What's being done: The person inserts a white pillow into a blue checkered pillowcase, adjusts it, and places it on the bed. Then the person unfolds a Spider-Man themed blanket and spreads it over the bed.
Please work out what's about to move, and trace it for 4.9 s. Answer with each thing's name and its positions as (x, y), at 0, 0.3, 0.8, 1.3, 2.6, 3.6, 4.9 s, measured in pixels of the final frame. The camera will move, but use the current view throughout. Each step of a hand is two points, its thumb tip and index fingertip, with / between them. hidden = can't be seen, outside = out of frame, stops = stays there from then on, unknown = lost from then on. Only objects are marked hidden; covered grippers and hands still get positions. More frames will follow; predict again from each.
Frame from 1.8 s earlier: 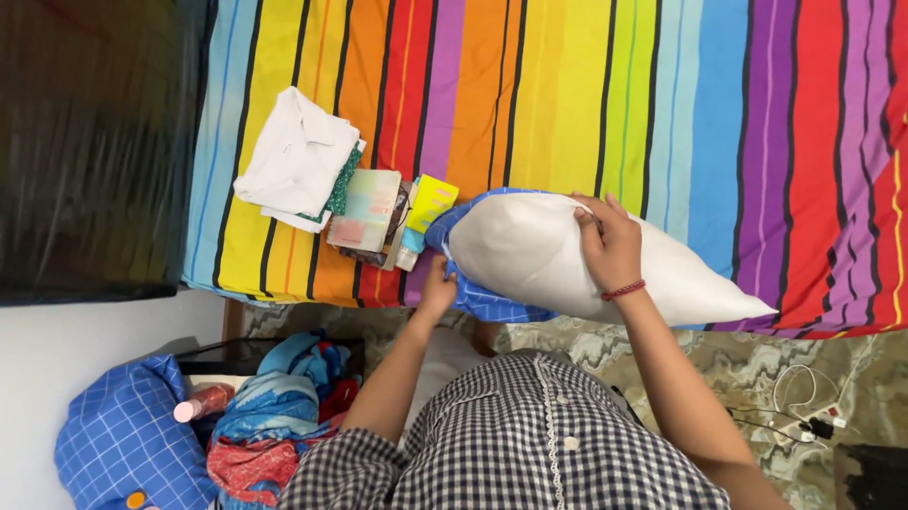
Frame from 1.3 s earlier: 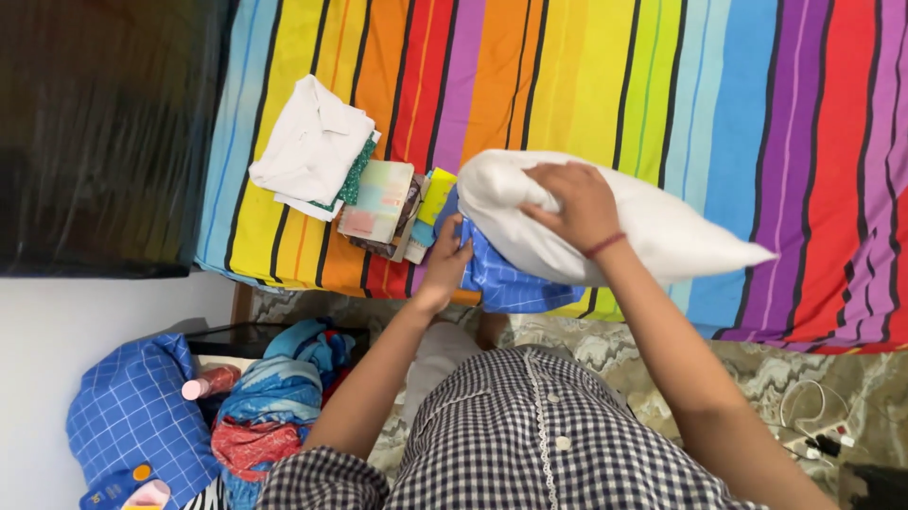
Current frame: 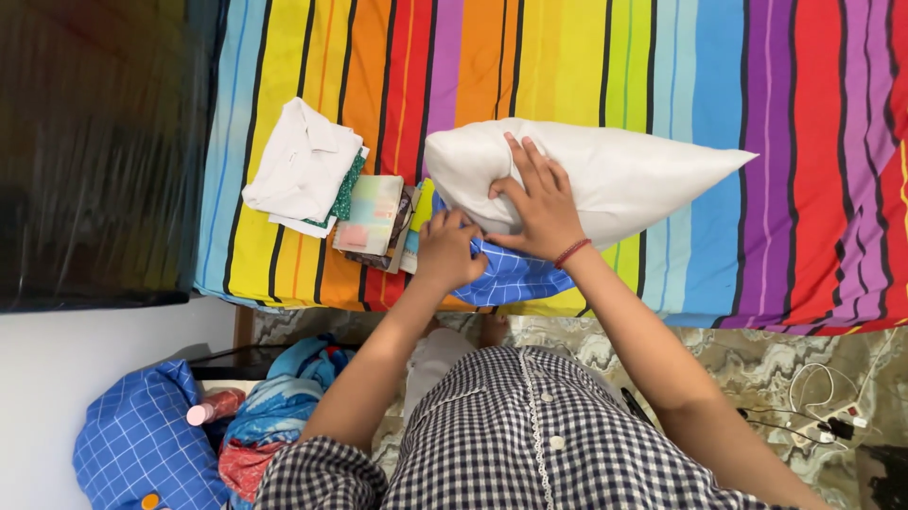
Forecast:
white pillow: (575, 181) (575, 182) (577, 170) (568, 175) (419, 183) (406, 187) (413, 201)
blue checkered pillowcase: (508, 279) (512, 277) (513, 265) (515, 267) (494, 259) (507, 261) (509, 277)
left hand: (481, 257)/(477, 242) (491, 250)/(499, 209) (493, 239)/(488, 159) (489, 240)/(476, 165) (490, 197)/(474, 162) (480, 212)/(453, 190) (507, 232)/(477, 221)
right hand: (489, 237)/(495, 194) (498, 224)/(500, 187) (530, 248)/(527, 238) (564, 271)/(564, 256) (507, 282)/(521, 238) (525, 222)/(520, 221) (529, 224)/(533, 221)

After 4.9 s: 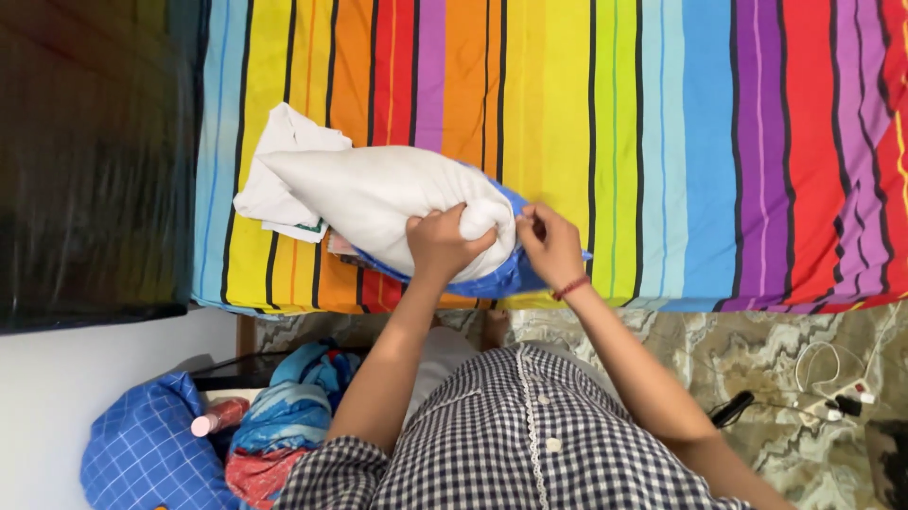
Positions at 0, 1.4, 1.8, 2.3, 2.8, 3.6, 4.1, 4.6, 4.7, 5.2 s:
white pillow: (397, 205) (450, 238) (449, 239) (444, 237) (434, 212) (454, 204) (462, 214) (498, 232) (512, 240) (494, 268)
blue checkered pillowcase: (499, 276) (492, 189) (491, 190) (472, 187) (534, 285) (560, 272) (571, 284) (523, 300) (503, 300) (474, 314)
left hand: (494, 231)/(464, 222) (560, 302)/(535, 235) (560, 309)/(537, 240) (569, 303)/(546, 249) (534, 250)/(514, 200) (566, 242)/(541, 194) (577, 270)/(560, 214) (524, 263)/(519, 194) (490, 253)/(488, 184) (470, 270)/(472, 242)
right hand: (516, 222)/(519, 219) (538, 223)/(530, 198) (541, 227)/(526, 199) (512, 165)/(501, 175) (563, 251)/(560, 216) (584, 221)/(584, 202) (561, 186)/(565, 161) (575, 221)/(567, 193) (583, 228)/(575, 202) (504, 209)/(491, 205)

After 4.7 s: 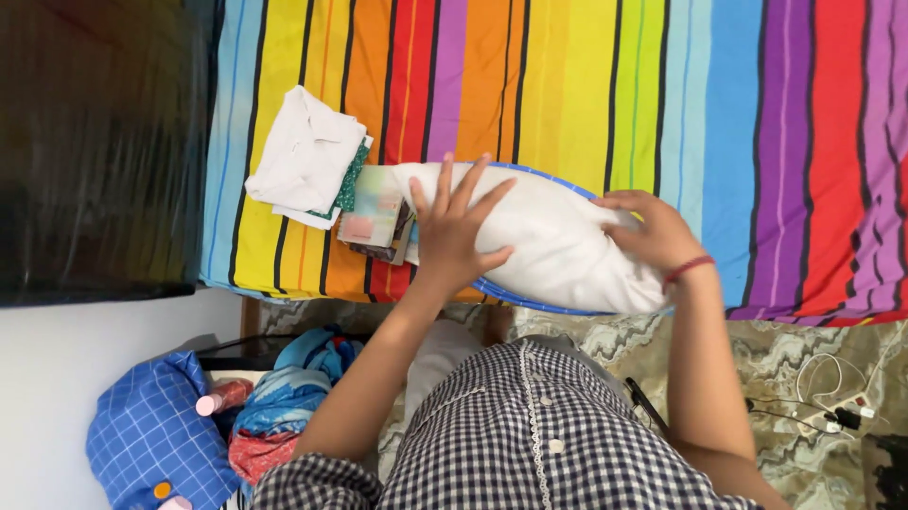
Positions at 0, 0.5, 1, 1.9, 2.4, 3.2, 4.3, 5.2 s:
white pillow: (532, 238) (510, 264) (509, 271) (584, 261) (635, 262) (626, 274) (618, 255) (610, 238)
blue checkered pillowcase: (518, 297) (486, 310) (476, 317) (494, 296) (514, 290) (497, 213) (504, 291) (505, 281)
left hand: (509, 250)/(513, 180) (487, 265)/(490, 237) (487, 277)/(492, 249) (476, 250)/(465, 219) (512, 265)/(490, 227) (491, 263)/(477, 236) (464, 232)/(471, 194) (451, 228)/(461, 196)
right hand: (605, 230)/(598, 202) (523, 206)/(510, 200) (483, 193)/(450, 177) (560, 249)/(540, 189) (529, 250)/(526, 224) (508, 297)/(507, 278) (477, 261)/(473, 219) (533, 254)/(536, 180)

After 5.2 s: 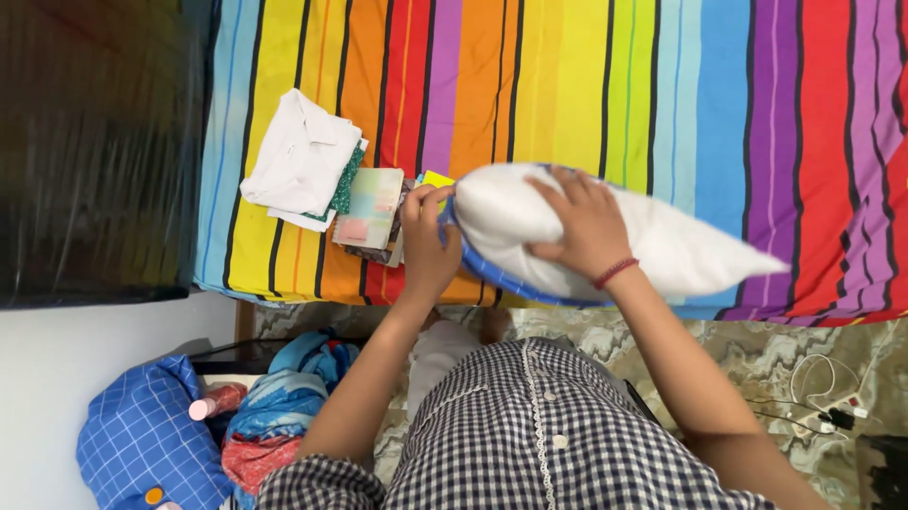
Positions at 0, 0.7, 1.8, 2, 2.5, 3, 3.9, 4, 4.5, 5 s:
white pillow: (603, 235) (604, 199) (611, 209) (606, 222) (604, 216) (609, 229) (648, 254) (638, 237) (639, 213) (608, 198)
blue checkered pillowcase: (499, 279) (518, 262) (500, 275) (491, 282) (503, 273) (498, 283) (523, 283) (529, 275) (523, 260) (529, 259)
left hand: (445, 226)/(456, 194) (472, 244)/(481, 232) (500, 237)/(494, 204) (493, 250)/(484, 225) (476, 245)/(476, 194) (473, 239)/(478, 243) (503, 227)/(496, 235) (497, 219)/(493, 226) (478, 197)/(475, 211) (486, 198)/(487, 207)
right hand: (527, 252)/(530, 178) (527, 217)/(542, 154) (508, 239)/(517, 227) (491, 249)/(506, 239) (507, 241)/(522, 224) (501, 244)/(502, 235) (568, 293)/(582, 274) (604, 278)/(619, 264) (590, 259)/(600, 241) (619, 227)/(623, 235)

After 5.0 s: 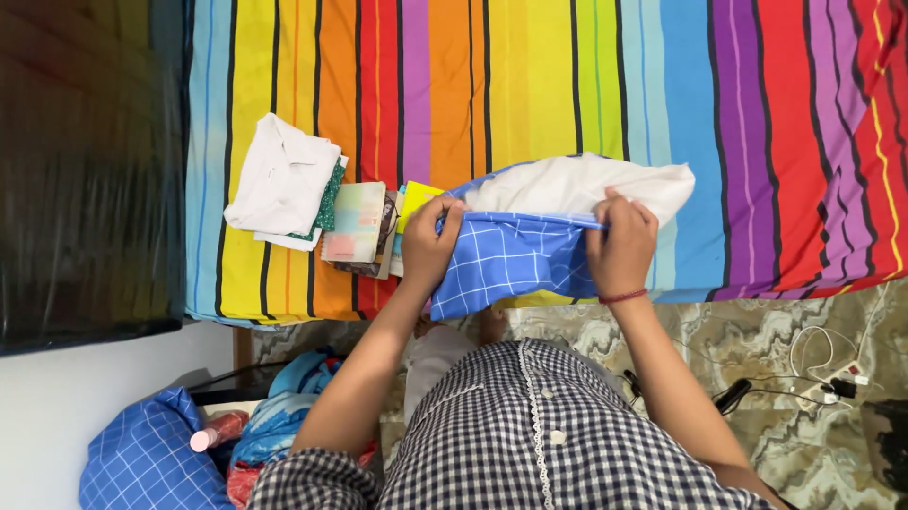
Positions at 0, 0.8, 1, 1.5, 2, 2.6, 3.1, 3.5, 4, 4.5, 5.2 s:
white pillow: (582, 191) (532, 207) (532, 204) (520, 203) (460, 241) (430, 251) hidden hidden hidden hidden hidden
blue checkered pillowcase: (511, 258) (500, 274) (506, 273) (499, 278) (520, 292) (518, 287) (517, 298) (526, 296) (528, 277) (533, 280) (564, 271)
left hand: (462, 201)/(464, 210) (521, 238)/(535, 213) (522, 228)/(535, 195) (528, 231)/(547, 205) (561, 251)/(575, 248) (539, 246)/(528, 234) (514, 250)/(511, 242) (526, 275)/(531, 252) (489, 246)/(486, 257) (445, 227)/(452, 243) (466, 256)/(467, 261)
right hand: (596, 218)/(600, 225) (594, 249)/(596, 235) (591, 242)/(593, 236) (564, 260)/(584, 259) (587, 252)/(600, 250) (588, 250)/(603, 240) (565, 260)/(571, 258) (568, 277)/(564, 272) (594, 233)/(588, 251) (602, 241)/(604, 262) (619, 211)/(618, 210)

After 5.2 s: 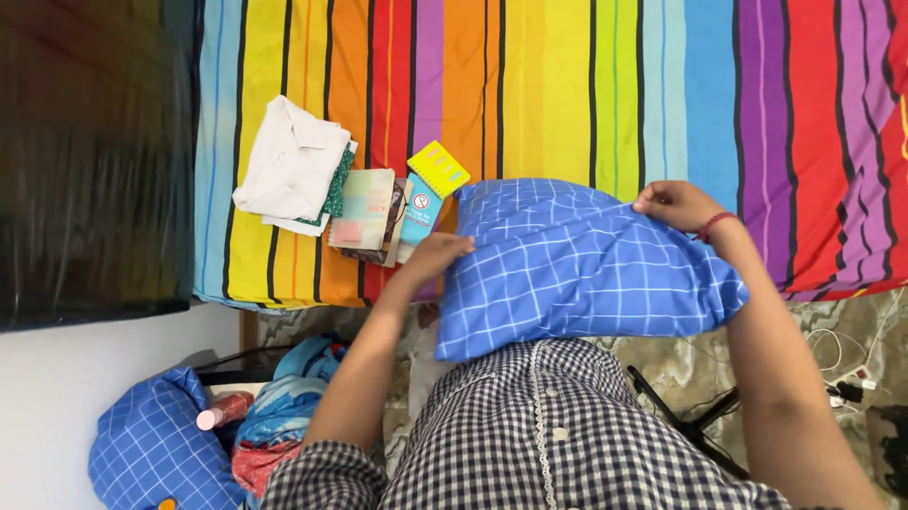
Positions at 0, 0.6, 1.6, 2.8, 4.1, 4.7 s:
blue checkered pillowcase: (575, 266) (556, 276) (575, 249) (603, 185) (579, 185) (566, 186)
left hand: (476, 248)/(476, 253) (465, 236)/(462, 239) (440, 205)/(448, 186) (456, 171)/(438, 148) (395, 167)/(405, 161) (372, 178)/(384, 174)
right hand: (633, 207)/(632, 206) (486, 240)/(485, 245) (574, 267)/(576, 219) (760, 191)/(770, 180) (599, 182)/(631, 135) (678, 167)/(700, 159)

